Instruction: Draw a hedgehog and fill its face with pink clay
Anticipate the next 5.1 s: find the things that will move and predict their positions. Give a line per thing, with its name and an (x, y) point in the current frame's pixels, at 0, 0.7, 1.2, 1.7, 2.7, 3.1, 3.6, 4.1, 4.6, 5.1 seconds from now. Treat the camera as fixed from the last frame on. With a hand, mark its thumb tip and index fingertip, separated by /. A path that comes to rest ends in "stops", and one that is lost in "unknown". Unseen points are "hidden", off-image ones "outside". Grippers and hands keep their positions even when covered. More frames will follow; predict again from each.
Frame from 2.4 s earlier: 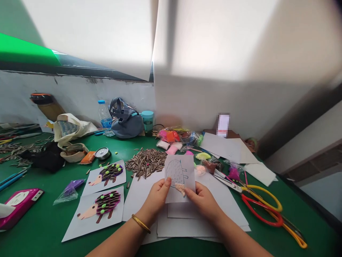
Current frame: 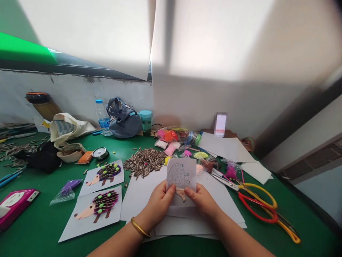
paper with hedgehog drawing and pink clay face: (182, 180) (179, 179) (177, 178) (174, 176) (165, 197) (166, 196) (166, 196) (166, 195) stops
pink clay sculpting tool: hidden hidden hidden hidden hidden hidden hidden hidden (206, 169) (196, 188)
left hand: (177, 184)/(181, 179) (180, 189)/(180, 183) (181, 187)/(180, 181) (180, 186)/(181, 180) (180, 229)/(187, 216) (178, 226)/(187, 215) (176, 225)/(187, 214) (176, 225)/(186, 214) (180, 225)/(189, 216) (182, 224)/(187, 209)
right hand: (183, 189)/(176, 185) (180, 191)/(175, 186) (180, 190)/(175, 188) (181, 189)/(177, 187) (198, 185)/(195, 186) (217, 184)/(213, 180) (230, 178)/(228, 181) (223, 173)/(220, 173) (209, 173)/(205, 168) (193, 188)/(193, 188)

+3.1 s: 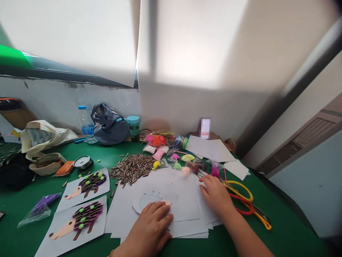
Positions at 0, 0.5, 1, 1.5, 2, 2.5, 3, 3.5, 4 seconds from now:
pink clay sculpting tool: hidden hidden hidden (192, 172) (182, 190) (177, 195) (176, 197) (176, 198) (181, 195)
right hand: (203, 185)/(199, 182) (214, 179)/(213, 181) (208, 174)/(206, 174) (195, 175)/(191, 170) (179, 191)/(180, 192) (175, 197)/(172, 196) (176, 198)/(172, 199) (176, 199)/(172, 200) (180, 197)/(175, 198)

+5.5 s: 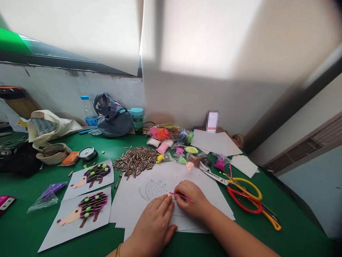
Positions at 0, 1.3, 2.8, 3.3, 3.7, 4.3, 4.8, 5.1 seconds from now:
right hand: (178, 195)/(176, 198) (179, 195)/(178, 198) (182, 196)/(180, 199) (183, 195)/(180, 198) (184, 197)/(181, 199) (186, 199)/(183, 200) (181, 196)/(178, 198) (180, 196)/(177, 198)

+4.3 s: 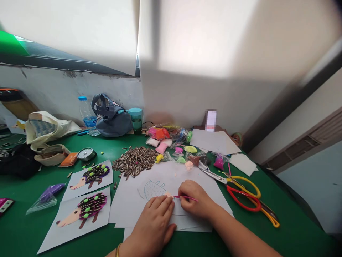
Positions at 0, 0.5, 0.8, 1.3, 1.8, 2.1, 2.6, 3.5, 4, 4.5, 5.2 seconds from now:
paper with hedgehog drawing and pink clay face: (157, 190) (157, 190) (157, 190) (157, 190) (157, 190) (157, 190) (157, 189) (163, 191) (162, 189) (168, 193) (169, 193)
pink clay sculpting tool: (185, 197) (183, 196) (182, 195) (179, 195) (182, 196) (186, 197) (186, 194) (183, 195) (182, 199) (182, 202) (181, 204)
blank white paper sheet: (182, 211) (182, 211) (182, 211) (182, 211) (182, 211) (182, 211) (182, 211) (175, 221) (180, 230) (176, 233) (177, 233)
left hand: (175, 223)/(177, 204) (175, 223)/(177, 203) (174, 223)/(178, 202) (174, 222)/(178, 202) (174, 222)/(177, 204) (174, 223)/(177, 204) (172, 222)/(177, 205) (154, 200)/(162, 194) (162, 213)/(163, 189) (160, 205)/(163, 190) (159, 204)/(164, 190)
right hand: (185, 198)/(182, 199) (180, 196)/(177, 197) (179, 195)/(177, 197) (176, 193)/(174, 195) (180, 196)/(178, 197) (184, 197)/(180, 199) (184, 193)/(181, 195) (180, 194)/(175, 193) (178, 199)/(174, 200) (179, 201)/(178, 204) (178, 199)/(178, 204)

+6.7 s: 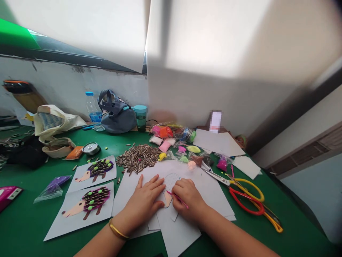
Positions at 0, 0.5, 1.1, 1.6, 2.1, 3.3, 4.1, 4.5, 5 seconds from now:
paper with hedgehog drawing and pink clay face: (170, 190) (171, 190) (171, 191) (170, 194) (175, 196) (176, 199) (177, 204) (177, 204) (170, 205)
pink clay sculpting tool: (177, 199) (179, 200) (185, 202) (184, 199) (187, 199) (186, 194) (185, 194) (183, 193) (186, 200)
blank white paper sheet: (178, 230) (178, 230) (178, 230) (162, 230) (160, 231) (158, 231) (161, 223) (161, 223) (147, 227)
left hand: (162, 201)/(168, 187) (162, 201)/(167, 187) (161, 201)/(167, 187) (159, 192)/(164, 189) (167, 207)/(171, 197) (167, 211)/(171, 203) (160, 206)/(171, 205) (161, 207)/(172, 206) (154, 196)/(164, 194)
right hand: (175, 196)/(175, 198) (175, 196)/(176, 198) (181, 198)/(181, 200) (181, 195)/(178, 197) (185, 197)/(184, 200) (182, 192)/(181, 195) (182, 193)/(180, 195) (181, 191)/(178, 193) (183, 197)/(181, 199)

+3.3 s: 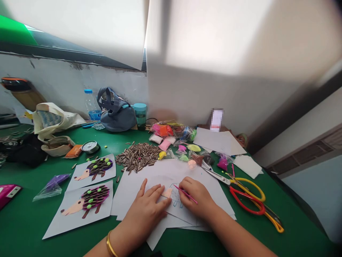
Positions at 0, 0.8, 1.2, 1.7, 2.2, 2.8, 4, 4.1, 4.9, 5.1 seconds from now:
paper with hedgehog drawing and pink clay face: (175, 198) (177, 203) (177, 203) (169, 204) (168, 205) (170, 207) (179, 209) (181, 210) (185, 208) (187, 207)
pink clay sculpting tool: (185, 193) (185, 193) (183, 192) (185, 199) (184, 196) (181, 195) (183, 191) (182, 191) (188, 186) (188, 186)
blank white paper sheet: (158, 230) (160, 222) (160, 222) (146, 226) hidden hidden hidden hidden hidden hidden
left hand: (166, 210)/(170, 202) (159, 205)/(171, 205) (160, 206)/(171, 205) (154, 195)/(164, 193) (166, 207)/(171, 199) (167, 209)/(172, 201) (176, 224)/(174, 200) (177, 228)/(174, 200) (179, 230)/(175, 202) (177, 227)/(175, 203)
right hand: (182, 191)/(181, 194) (182, 192)/(180, 194) (180, 190)/(178, 192) (182, 196)/(181, 199) (179, 192)/(178, 194) (178, 191)/(178, 193) (180, 188)/(179, 191) (179, 188)/(179, 192) (184, 183)/(184, 187) (184, 183)/(183, 186)

